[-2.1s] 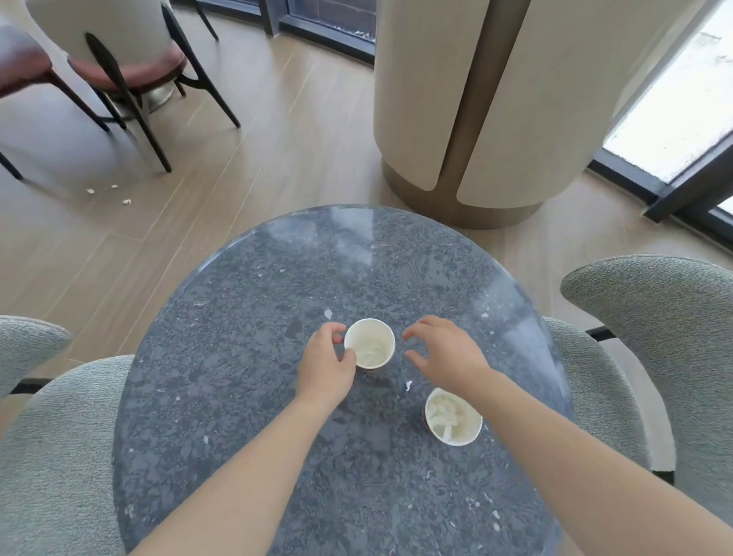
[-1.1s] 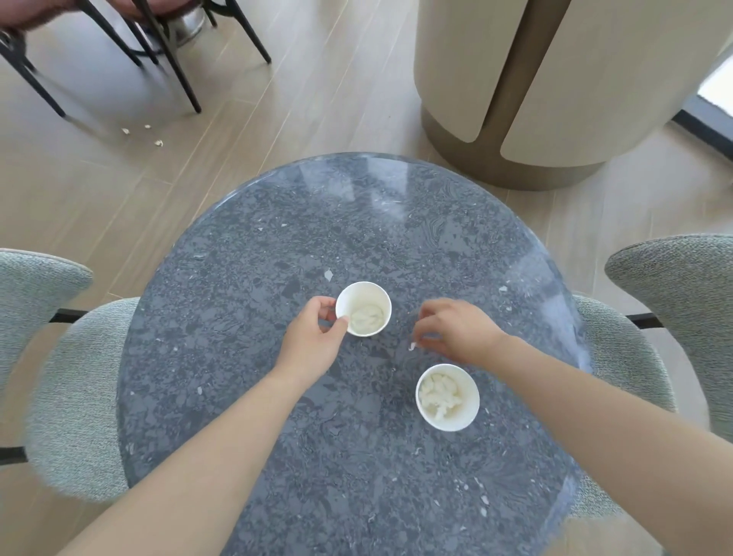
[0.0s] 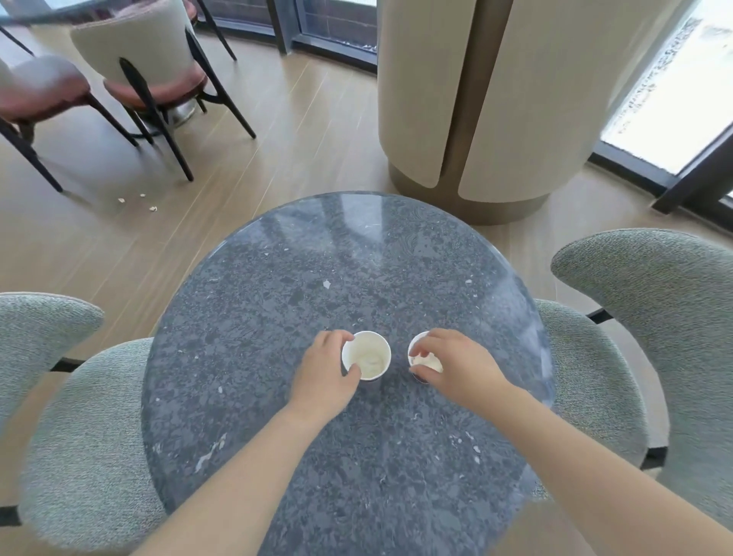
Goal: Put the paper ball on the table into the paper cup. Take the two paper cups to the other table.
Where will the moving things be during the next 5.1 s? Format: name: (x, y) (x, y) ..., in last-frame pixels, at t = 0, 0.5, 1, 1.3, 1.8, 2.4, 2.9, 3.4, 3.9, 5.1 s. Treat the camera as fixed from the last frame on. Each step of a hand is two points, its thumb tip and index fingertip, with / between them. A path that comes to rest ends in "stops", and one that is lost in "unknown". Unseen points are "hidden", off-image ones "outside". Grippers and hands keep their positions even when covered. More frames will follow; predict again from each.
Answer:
red paper cup: (366, 355) (379, 365) (352, 370) (307, 409) outside outside outside outside outside outside
red paper cup: (425, 355) (421, 359) (387, 353) (351, 382) outside outside outside outside outside outside
left hand: (355, 364)/(353, 340) (373, 384)/(389, 371) (347, 368)/(361, 354) (299, 405)/(316, 391) outside outside outside outside outside outside
right hand: (409, 365)/(410, 354) (435, 373)/(429, 371) (396, 363)/(389, 356) (354, 394)/(347, 387) outside outside outside outside outside outside

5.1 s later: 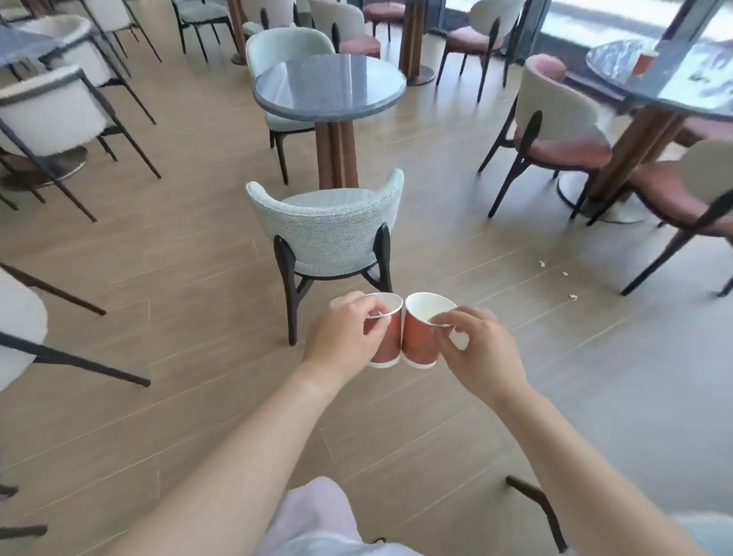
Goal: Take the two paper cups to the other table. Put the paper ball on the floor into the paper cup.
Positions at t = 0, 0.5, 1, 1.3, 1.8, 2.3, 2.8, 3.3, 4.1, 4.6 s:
red paper cup: (385, 329) (446, 220) (502, 173) (551, 152) (621, 132) (650, 102) (668, 86) (687, 76) (682, 84) (683, 86)
red paper cup: (425, 329) (473, 235) (526, 193) (573, 170) (638, 152) (665, 120) (681, 103) (703, 90) (698, 95) (699, 96)
left hand: (386, 318)/(387, 318) (447, 200)/(453, 200) (502, 154)/(512, 154) (555, 133)/(564, 133) (628, 112)/(638, 112) (656, 82)/(664, 82) (678, 64)/(686, 64) (692, 57)/(704, 59) (683, 66)/(691, 71) (687, 72)/(693, 73)
right hand: (441, 332)/(431, 326) (481, 218)/(474, 214) (533, 175)/(529, 168) (586, 148)/(581, 143) (657, 128)/(653, 123) (681, 95)/(677, 91) (699, 74)/(697, 73) (722, 64)/(718, 63) (709, 73)/(705, 75) (707, 75)/(706, 76)

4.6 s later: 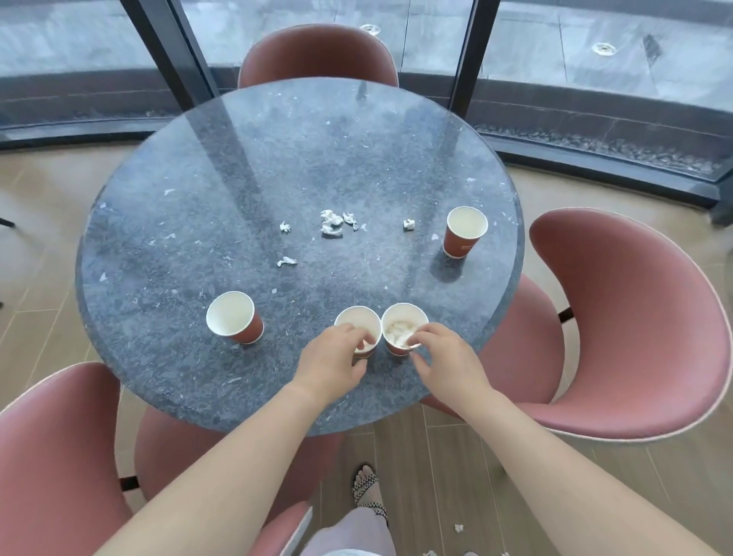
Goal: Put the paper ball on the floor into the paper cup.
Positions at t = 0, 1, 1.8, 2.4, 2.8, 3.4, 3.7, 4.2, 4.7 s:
crumpled white paper ball: (458, 527) (458, 527) (458, 527) (458, 527) (458, 527) (458, 527) (460, 534) (482, 547) outside
left hand: (363, 358)/(372, 343) outside outside outside outside (450, 542)/(452, 536) outside/(447, 547) (442, 555)/(447, 549) outside/(448, 550)
right hand: (412, 353)/(407, 345) outside outside outside outside (460, 538)/(458, 530) (463, 540)/(457, 535) (482, 550)/(478, 544) outside

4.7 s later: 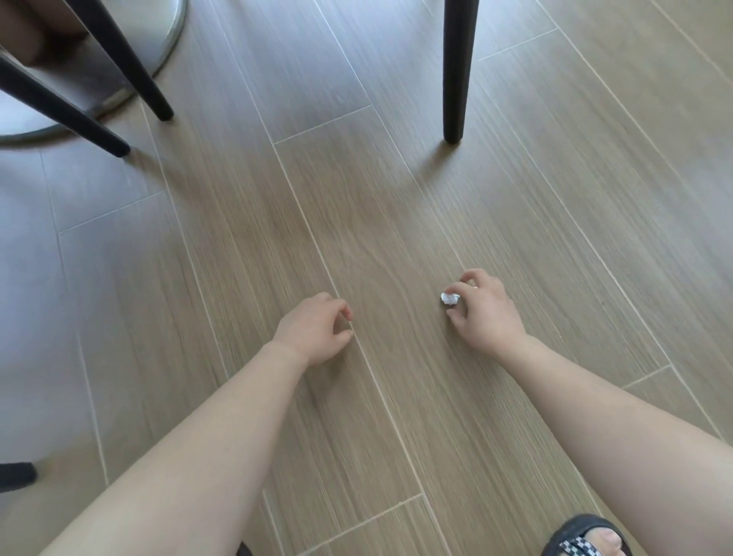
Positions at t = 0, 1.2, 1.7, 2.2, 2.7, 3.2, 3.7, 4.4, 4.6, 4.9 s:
crumpled white paper ball: hidden (405, 331) (402, 314) hidden hidden hidden hidden hidden hidden hidden
crumpled white paper ball: (449, 299) (412, 318) (416, 306) hidden hidden hidden hidden hidden hidden hidden
crumpled white paper ball: hidden (423, 325) (427, 310) hidden hidden hidden hidden hidden hidden hidden
left hand: (351, 330)/(351, 317) (412, 331)/(415, 299) (405, 312)/(408, 296) unknown
right hand: (455, 310)/(449, 297) (424, 333)/(422, 308) (424, 311)/(420, 307) unknown

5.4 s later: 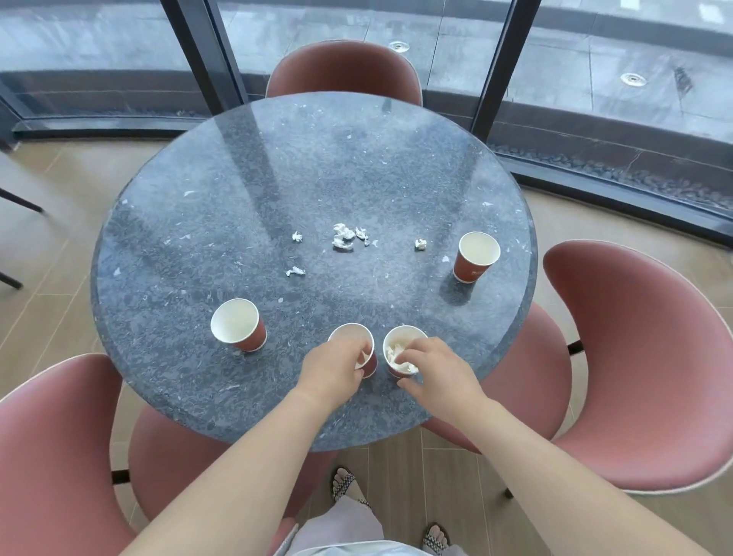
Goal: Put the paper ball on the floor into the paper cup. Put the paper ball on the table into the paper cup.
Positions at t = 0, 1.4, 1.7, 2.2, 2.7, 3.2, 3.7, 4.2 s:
red paper cup: (354, 349) (256, 288) (226, 307) (239, 318) (341, 302) (392, 288) (412, 250) (421, 260)
red paper cup: (404, 350) (332, 302) (321, 311) (334, 308) (395, 294) (438, 293) (482, 219) (478, 250)
red paper cup: (239, 326) (239, 326) (239, 326) (239, 326) (304, 307) (364, 289) (422, 272) (429, 282)
left hand: (361, 364)/(366, 350) (259, 307)/(266, 297) (228, 325)/(235, 315) (235, 333)/(250, 326) (340, 314)/(349, 317) (392, 296)/(402, 297) (416, 258)/(427, 256) (421, 266)/(431, 262)
right hand: (399, 378)/(396, 359) (338, 308)/(331, 306) (327, 315)/(318, 314) (340, 313)/(330, 311) (404, 302)/(395, 299) (450, 300)/(442, 296) (492, 237)/(488, 230) (491, 256)/(484, 253)

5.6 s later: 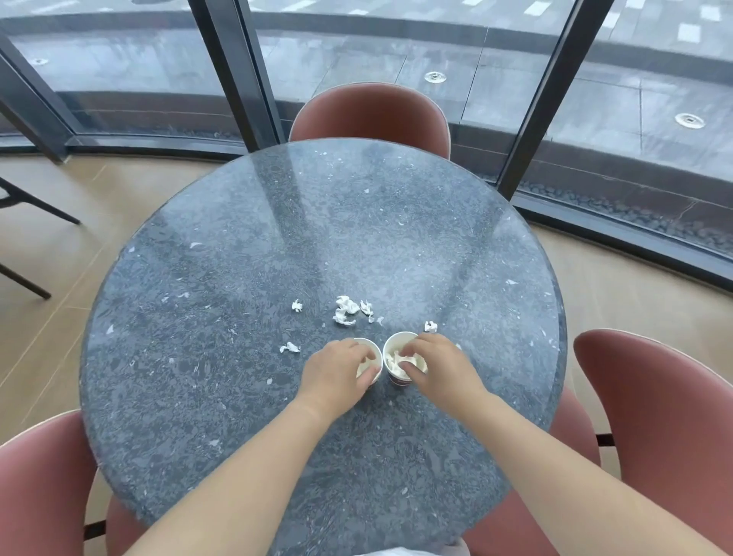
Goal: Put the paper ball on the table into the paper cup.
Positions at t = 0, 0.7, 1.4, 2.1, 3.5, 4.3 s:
small white paper ball: (297, 306) (297, 306) (306, 318) (297, 345) (351, 348) hidden
twisted white paper scrap: (290, 347) (290, 347) (290, 347) (292, 347) (346, 346) hidden
crumpled white paper scrap: (366, 308) (366, 308) (362, 317) (363, 334) (378, 337) hidden
large crumpled white paper wad: (346, 311) (346, 311) (346, 311) (346, 311) (346, 311) (338, 328)
left hand: (379, 361)/(374, 358) (320, 311)/(322, 311) (300, 319)/(310, 307) (295, 353)/(306, 334) (353, 352)/(358, 339) (330, 331)/(332, 317)
right hand: (401, 361)/(400, 353) (362, 308)/(362, 298) (350, 322)/(342, 299) (367, 330)/(356, 320) (375, 339)/(372, 340) (361, 314)/(357, 303)

